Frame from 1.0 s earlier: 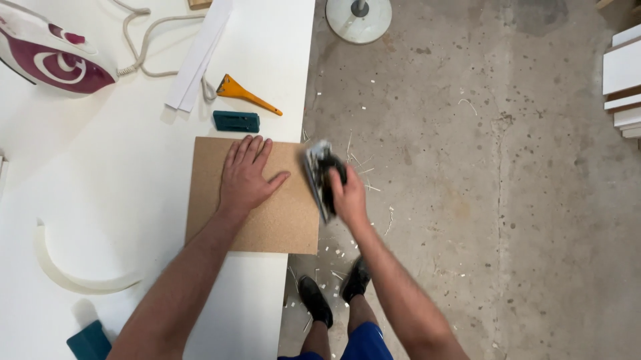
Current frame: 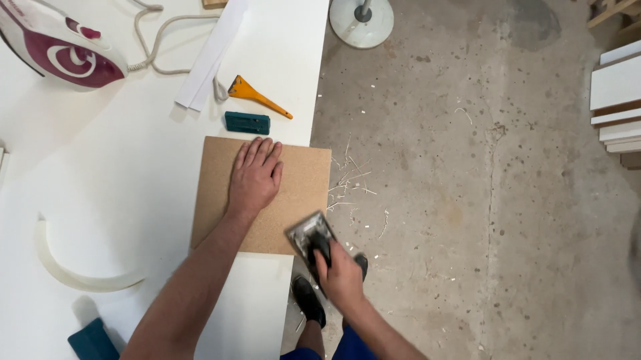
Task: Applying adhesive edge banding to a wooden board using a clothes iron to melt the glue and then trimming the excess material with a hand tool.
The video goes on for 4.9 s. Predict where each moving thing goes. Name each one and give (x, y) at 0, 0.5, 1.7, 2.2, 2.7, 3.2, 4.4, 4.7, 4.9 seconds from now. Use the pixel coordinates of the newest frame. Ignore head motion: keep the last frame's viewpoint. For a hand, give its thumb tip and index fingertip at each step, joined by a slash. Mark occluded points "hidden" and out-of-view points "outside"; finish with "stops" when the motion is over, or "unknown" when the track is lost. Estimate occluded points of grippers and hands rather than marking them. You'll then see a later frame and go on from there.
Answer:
hand sanding block with black handle: (316, 248) (323, 266) (323, 206) (316, 238) (312, 249) (324, 237) (316, 237) (321, 163) (312, 241)
right hand: (319, 244)/(328, 240) (330, 252)/(334, 249) (325, 204)/(332, 207) (318, 236)/(328, 235) (307, 243)/(321, 241) (328, 225)/(333, 225) (318, 228)/(328, 229) (317, 169)/(328, 170) (311, 234)/(323, 234)

